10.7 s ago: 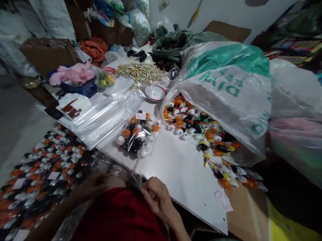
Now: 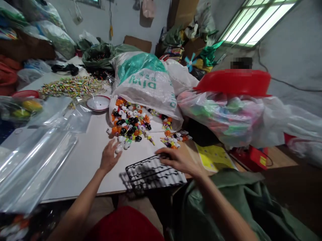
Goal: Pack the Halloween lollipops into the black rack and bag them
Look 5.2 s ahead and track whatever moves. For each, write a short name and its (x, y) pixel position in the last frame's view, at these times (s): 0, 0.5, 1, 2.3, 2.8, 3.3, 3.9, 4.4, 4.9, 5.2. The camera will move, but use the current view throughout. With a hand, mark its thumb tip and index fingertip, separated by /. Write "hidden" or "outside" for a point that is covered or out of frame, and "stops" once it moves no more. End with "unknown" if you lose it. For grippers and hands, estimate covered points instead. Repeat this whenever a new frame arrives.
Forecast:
black plastic rack: (153, 174) (129, 165) (129, 165) (129, 165) (130, 170) (131, 172) (133, 174) (127, 171) stops
black lollipop: hidden hidden (152, 125) (126, 140) (128, 142) stops
black lollipop: hidden hidden hidden hidden hidden (142, 142) (141, 151) (129, 146) (126, 143) (126, 143)
white lollipop: hidden hidden hidden hidden hidden hidden hidden hidden (108, 126) (88, 132)
right hand: (164, 162)/(159, 157) (133, 142)/(130, 138) (145, 128)/(146, 130) (123, 153)/(121, 152) (135, 137)/(134, 138) (144, 153)/(143, 153) (131, 152)/(132, 151) (126, 154)/(125, 152) (127, 138)/(125, 137) (132, 151)/(133, 152)

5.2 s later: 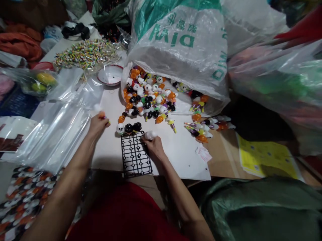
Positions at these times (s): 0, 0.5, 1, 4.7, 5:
white lollipop: (98, 110) (125, 139) (129, 135) (122, 130) (122, 130)
white lollipop: (150, 135) (145, 139) (139, 135) (131, 128) (131, 128)
left hand: (110, 121)/(109, 122) (131, 140)/(129, 138) (130, 138)/(130, 136) unknown
right hand: (145, 135)/(146, 136) (138, 141)/(140, 139) (138, 139)/(136, 136) (140, 131)/(140, 131) (141, 132)/(140, 132)

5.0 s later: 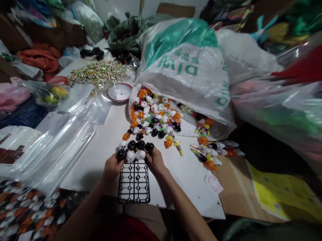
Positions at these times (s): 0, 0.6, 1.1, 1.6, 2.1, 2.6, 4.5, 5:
black plastic rack: (134, 179) (134, 179) (134, 179) (134, 179) (134, 179) (137, 174) (136, 170) (136, 173)
black lollipop: (121, 155) (117, 149) (120, 149) (120, 149) (119, 148) (122, 149) stops
black lollipop: (149, 147) (149, 141) stops
black lollipop: hidden (161, 129) (149, 153) (147, 151) (146, 149) (158, 146) (180, 149) (180, 149)
orange pumpkin lollipop: hidden hidden hidden (132, 123) (115, 137) stops
left hand: (124, 160)/(121, 162) (122, 154)/(120, 155) (115, 141)/(114, 139) (128, 131)/(127, 128) (116, 149)/(116, 144) (125, 157)/(124, 160) (126, 155)/(124, 152) (124, 174)/(122, 166)
right hand: (146, 152)/(145, 152) (154, 138)/(155, 138) (146, 153)/(145, 152) (147, 155)/(145, 153) (146, 153)/(144, 154) (149, 150)/(151, 152) (146, 161)/(145, 162) (150, 169)/(151, 169)

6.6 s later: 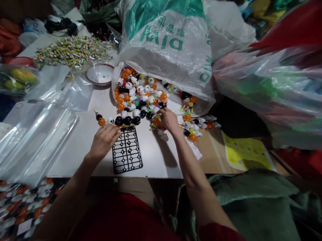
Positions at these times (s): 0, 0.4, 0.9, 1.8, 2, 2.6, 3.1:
orange pumpkin lollipop: (102, 122) (102, 122) (102, 122) (98, 151) (107, 147) (130, 138) (135, 126)
orange pumpkin lollipop: (157, 122) (152, 121) (119, 136) (118, 131) (118, 131) hidden hidden
left hand: (121, 133)/(122, 130) (120, 131)/(122, 128) (117, 129)/(120, 129) (110, 148)/(109, 146) (119, 144)/(118, 142) (125, 137)/(128, 133) (123, 131)/(127, 128)
right hand: (157, 118)/(153, 116) (144, 126)/(143, 126) (122, 137)/(119, 133) (148, 139)/(145, 137) (157, 140)/(153, 137) (127, 132)/(123, 128) (129, 130)/(130, 127)

